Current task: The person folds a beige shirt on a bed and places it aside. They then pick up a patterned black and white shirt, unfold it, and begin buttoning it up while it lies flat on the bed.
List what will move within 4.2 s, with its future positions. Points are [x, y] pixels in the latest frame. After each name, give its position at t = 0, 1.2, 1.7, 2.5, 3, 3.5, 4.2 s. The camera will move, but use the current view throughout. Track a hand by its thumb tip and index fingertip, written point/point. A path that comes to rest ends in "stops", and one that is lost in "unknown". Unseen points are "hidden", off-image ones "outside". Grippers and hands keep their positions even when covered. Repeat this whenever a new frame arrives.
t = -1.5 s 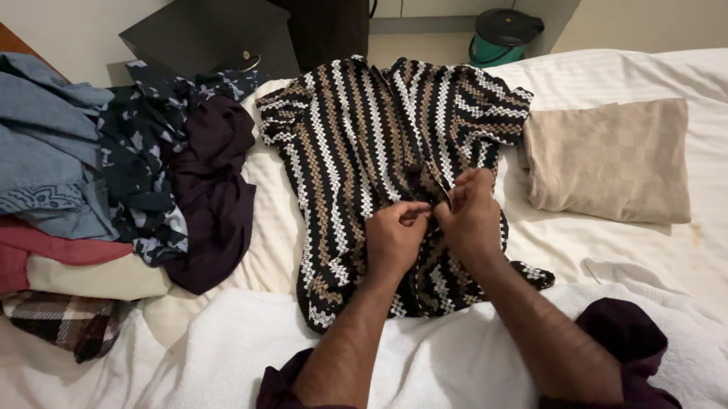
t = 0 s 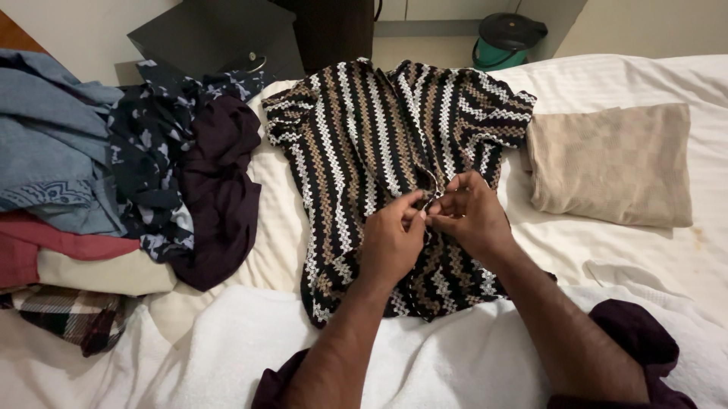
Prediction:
left hand: [423, 213]/[419, 191] [416, 205]/[401, 197] [411, 216]/[404, 207] [417, 239]/[410, 218] [401, 230]/[406, 229] [405, 226]/[403, 215] [414, 208]/[412, 205]
right hand: [430, 217]/[448, 193] [422, 213]/[425, 209] [428, 217]/[421, 217] [422, 227]/[436, 212] [405, 227]/[419, 225] [421, 218]/[428, 217] [425, 218]/[428, 215]

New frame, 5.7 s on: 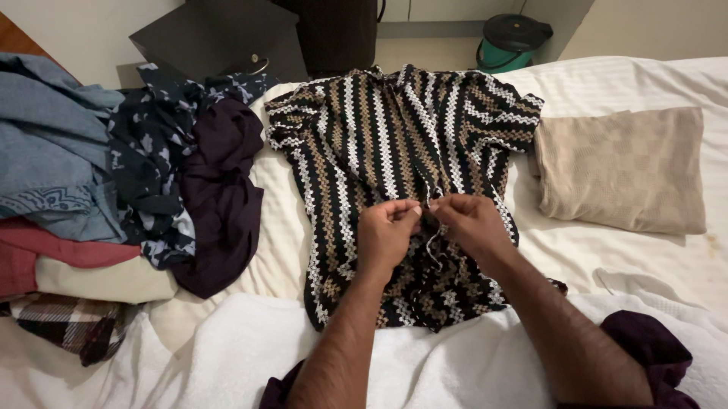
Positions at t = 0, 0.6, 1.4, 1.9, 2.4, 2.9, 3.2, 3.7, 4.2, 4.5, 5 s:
left hand: [418, 209]/[418, 204] [418, 210]/[421, 204] [412, 209]/[399, 197] [414, 231]/[399, 214] [408, 220]/[400, 206] [404, 245]/[403, 232] [399, 243]/[403, 230] [405, 242]/[406, 242] [408, 244]/[407, 235] [407, 244]/[407, 238] [415, 226]/[412, 217]
right hand: [435, 209]/[429, 215] [429, 215]/[428, 217] [424, 215]/[427, 219] [427, 212]/[430, 214] [416, 234]/[430, 215] [425, 266]/[425, 263] [419, 253]/[425, 235] [418, 245]/[427, 241] [418, 247]/[427, 243] [420, 248]/[428, 242] [424, 224]/[424, 229]

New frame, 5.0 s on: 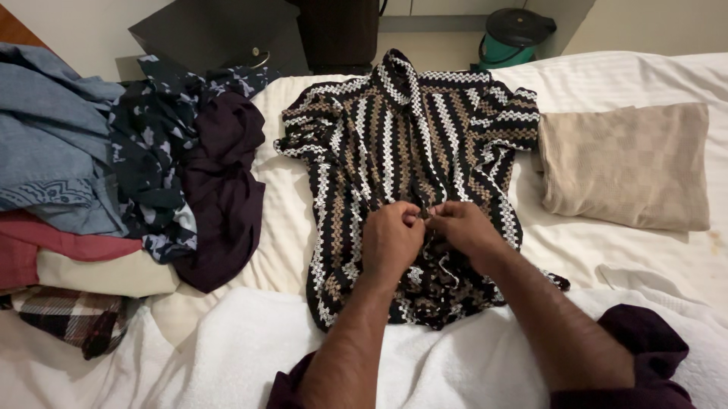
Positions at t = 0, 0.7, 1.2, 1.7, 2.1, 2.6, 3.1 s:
left hand: [419, 221]/[416, 212] [422, 217]/[419, 208] [422, 214]/[421, 210] [426, 213]/[419, 209] [419, 214]/[419, 211] [420, 214]/[416, 203] [414, 208]/[406, 201]

